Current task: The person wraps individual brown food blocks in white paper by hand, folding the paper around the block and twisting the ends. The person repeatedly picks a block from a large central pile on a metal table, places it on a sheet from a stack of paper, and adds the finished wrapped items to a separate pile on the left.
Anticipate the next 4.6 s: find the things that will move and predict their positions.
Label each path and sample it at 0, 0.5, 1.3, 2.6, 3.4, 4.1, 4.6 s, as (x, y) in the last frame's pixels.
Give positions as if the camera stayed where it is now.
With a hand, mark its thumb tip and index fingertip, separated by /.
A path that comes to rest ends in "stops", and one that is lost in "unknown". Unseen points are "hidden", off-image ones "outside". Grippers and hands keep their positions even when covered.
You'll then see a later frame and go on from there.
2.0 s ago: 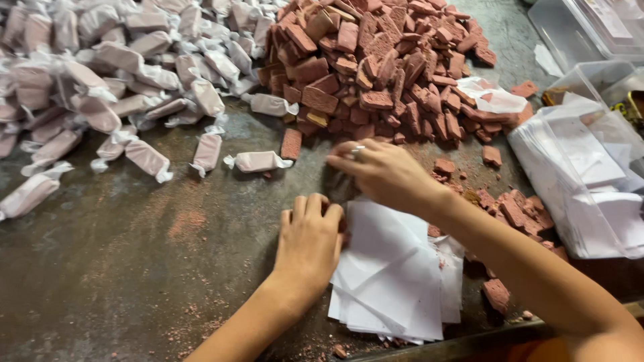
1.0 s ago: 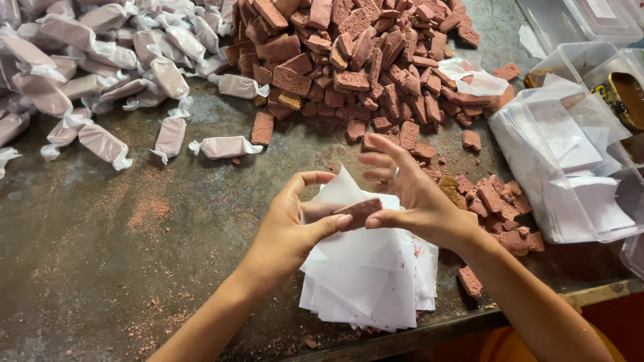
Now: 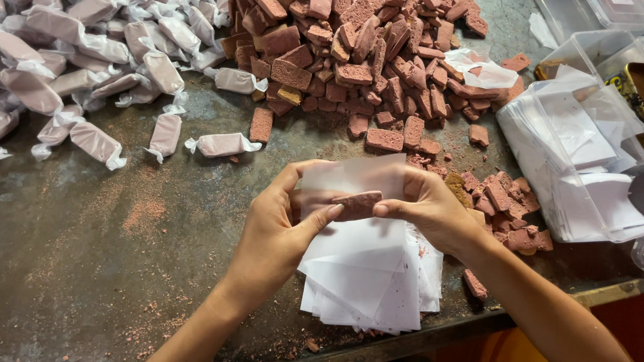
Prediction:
brown food block: (356, 205) (374, 194) (361, 211) hidden hidden hidden hidden
white wrapping paper sheet: (353, 201) (375, 192) (359, 205) hidden hidden hidden hidden
brown food block: (414, 132) (414, 132) (414, 132) (414, 132) (423, 134) (368, 194) (365, 199)
white wrapping paper sheet: hidden hidden hidden (362, 229) (342, 210) (342, 191) (361, 197)
left hand: (342, 214)/(334, 169) (311, 211)/(349, 170) (362, 218)/(347, 185) (320, 206)/(297, 175) (311, 188)/(310, 200) (330, 188)/(328, 168) (347, 201)/(340, 217)
right hand: (377, 211)/(366, 194) (391, 199)/(379, 194) (374, 223)/(380, 178) (422, 144)/(417, 130) (447, 136)/(435, 118) (387, 179)/(373, 176) (385, 202)/(382, 157)

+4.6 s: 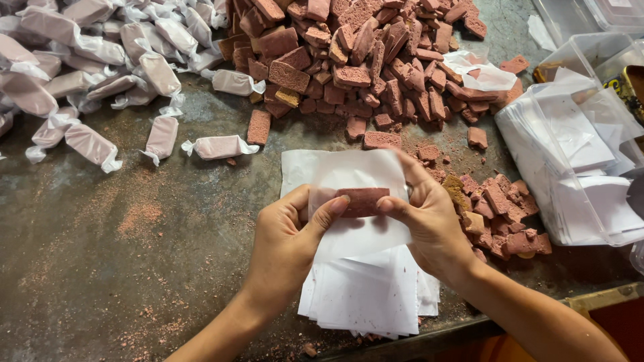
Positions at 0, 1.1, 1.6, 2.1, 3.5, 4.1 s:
brown food block: (362, 201) (350, 204) (368, 227) (363, 214) stops
white wrapping paper sheet: (358, 199) (360, 204) (366, 225) (375, 208) (359, 208) (361, 210)
left hand: (344, 203)/(337, 219) (350, 213)/(332, 221) (364, 232)/(369, 218) (355, 230)/(358, 207) (342, 224)/(339, 203) (334, 231)/(346, 193)
right hand: (382, 204)/(380, 158) (380, 235)/(392, 209) (391, 223)/(385, 220) (416, 214)/(368, 177) (424, 213)/(393, 155) (381, 193)/(378, 192)

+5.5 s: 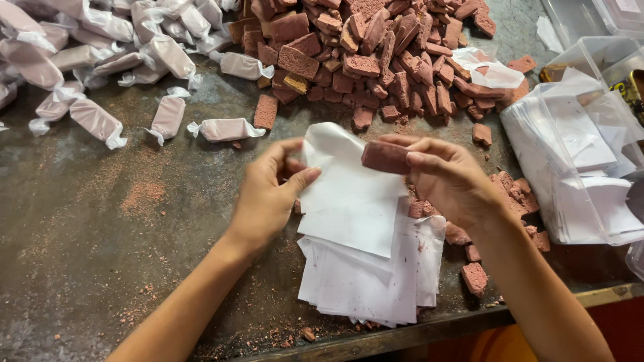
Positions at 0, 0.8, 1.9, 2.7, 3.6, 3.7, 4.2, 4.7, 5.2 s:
brown food block: (386, 157) (366, 191) (388, 180) (377, 213) (400, 219) (385, 219) hidden hidden hidden
white wrapping paper sheet: (347, 191) (359, 183) (392, 186) (381, 210) (399, 220) (384, 220) hidden hidden hidden
white wrapping paper sheet: hidden hidden hidden (355, 184) (355, 184) (355, 184) (355, 216) (355, 205) (346, 189)
left hand: (321, 172)/(312, 150) (356, 205)/(347, 160) (323, 177)/(324, 183) (379, 220)/(378, 204) (388, 243)/(369, 237) (370, 230)/(373, 230) (317, 204)/(313, 195) (318, 189)/(316, 189) (310, 173)/(305, 175)
right hand: (405, 154)/(402, 151) (394, 195)/(384, 159) (409, 190)/(398, 181) (396, 217)/(394, 210) (400, 196)/(427, 190) (386, 192)/(398, 186) (489, 148)/(464, 140) (455, 130)/(439, 121) (459, 120)/(464, 99)

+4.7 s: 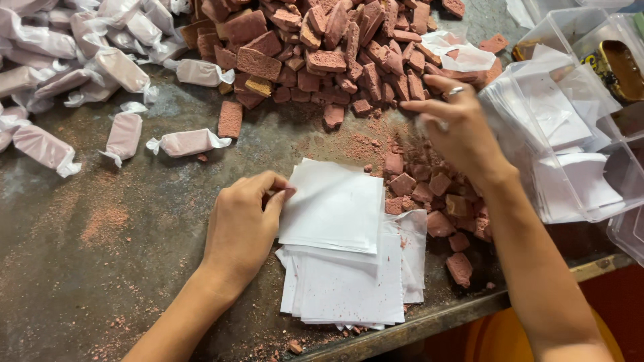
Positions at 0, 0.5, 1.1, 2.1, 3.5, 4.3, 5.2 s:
brown food block: hidden (429, 105) (354, 172) (341, 189) (350, 206) (360, 216) hidden
white wrapping paper sheet: (330, 204) (319, 189) (329, 185) (340, 183) (353, 202) (360, 215) hidden
brown food block: hidden hidden (396, 118) (396, 118) (396, 118) (396, 118) (385, 135)
white wrapping paper sheet: hidden hidden hidden hidden (274, 172) (274, 172) (302, 173)
left hand: (292, 191)/(290, 191) (281, 176)/(278, 178) (294, 171)/(295, 175) (320, 194)/(303, 162) (349, 226)/(345, 204) (361, 243)/(345, 234) (277, 170)/(263, 174)
right hand: (428, 116)/(411, 109) (430, 106)/(433, 83) (369, 174)/(372, 135) (357, 187)/(356, 181) (371, 208)/(359, 196) (358, 192)/(369, 185) (414, 124)/(405, 124)

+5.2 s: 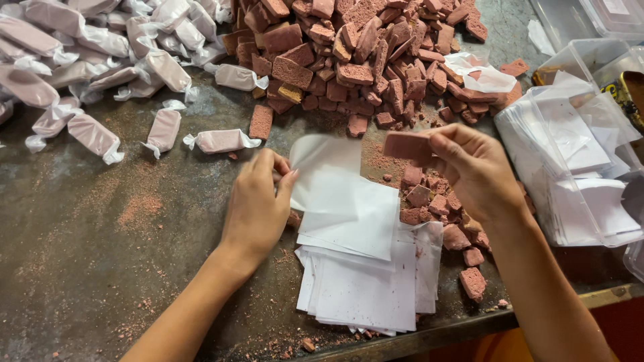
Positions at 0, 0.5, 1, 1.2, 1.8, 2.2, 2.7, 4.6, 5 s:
brown food block: (409, 147) (367, 193) (377, 193) (369, 203) (362, 192) (379, 204) (387, 206) hidden hidden
white wrapping paper sheet: (325, 178) (367, 188) (371, 187) (367, 190) (362, 185) (382, 201) (387, 205) hidden hidden
left hand: (300, 174)/(286, 177) (347, 197)/(333, 163) (347, 201)/(326, 161) (365, 213)/(345, 161) (364, 210)/(347, 212) (370, 225)/(374, 206) (371, 227)/(372, 209) (581, 344)/(573, 352) (322, 184)/(292, 172)
right hand: (435, 139)/(425, 139) (391, 184)/(384, 178) (392, 199)/(402, 129) (386, 209)/(375, 192) (417, 222)/(384, 150) (409, 215)/(399, 199) (410, 184)/(412, 187) outside (413, 136)/(393, 135)

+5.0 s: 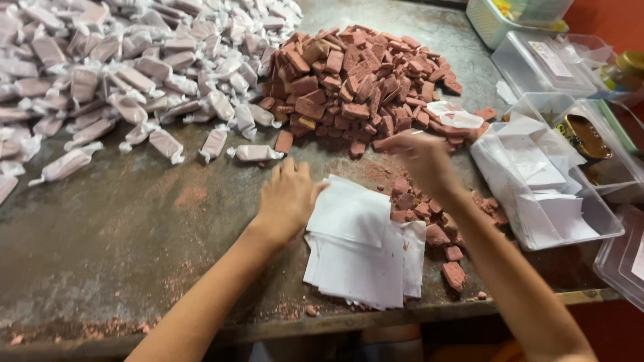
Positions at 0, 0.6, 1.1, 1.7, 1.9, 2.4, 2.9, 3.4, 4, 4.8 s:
brown food block: (284, 142) (284, 142) (399, 174) (393, 155) (367, 167) (385, 161) (361, 185) (357, 187) (358, 188) (361, 193)
white wrapping paper sheet: (351, 211) (351, 211) (351, 211) (351, 211) (353, 218) (344, 191) (342, 184) (352, 183) (360, 185) (362, 188)
left hand: (326, 187)/(303, 178) (339, 212)/(327, 190) (341, 212)/(326, 189) (337, 202)/(332, 185) (335, 202)/(327, 196) (325, 182)/(317, 154) (351, 183)/(342, 162) (348, 184)/(341, 157) (354, 182)/(343, 158) (361, 186)/(348, 166)
right hand: (394, 149)/(379, 148) (308, 144)/(284, 133) (388, 172)/(384, 171) (388, 150)/(379, 151) (369, 156)/(366, 159) (399, 165)/(395, 151) (364, 187)/(376, 149) (362, 195)/(368, 192) (373, 190)/(370, 194) (374, 193)/(370, 188)

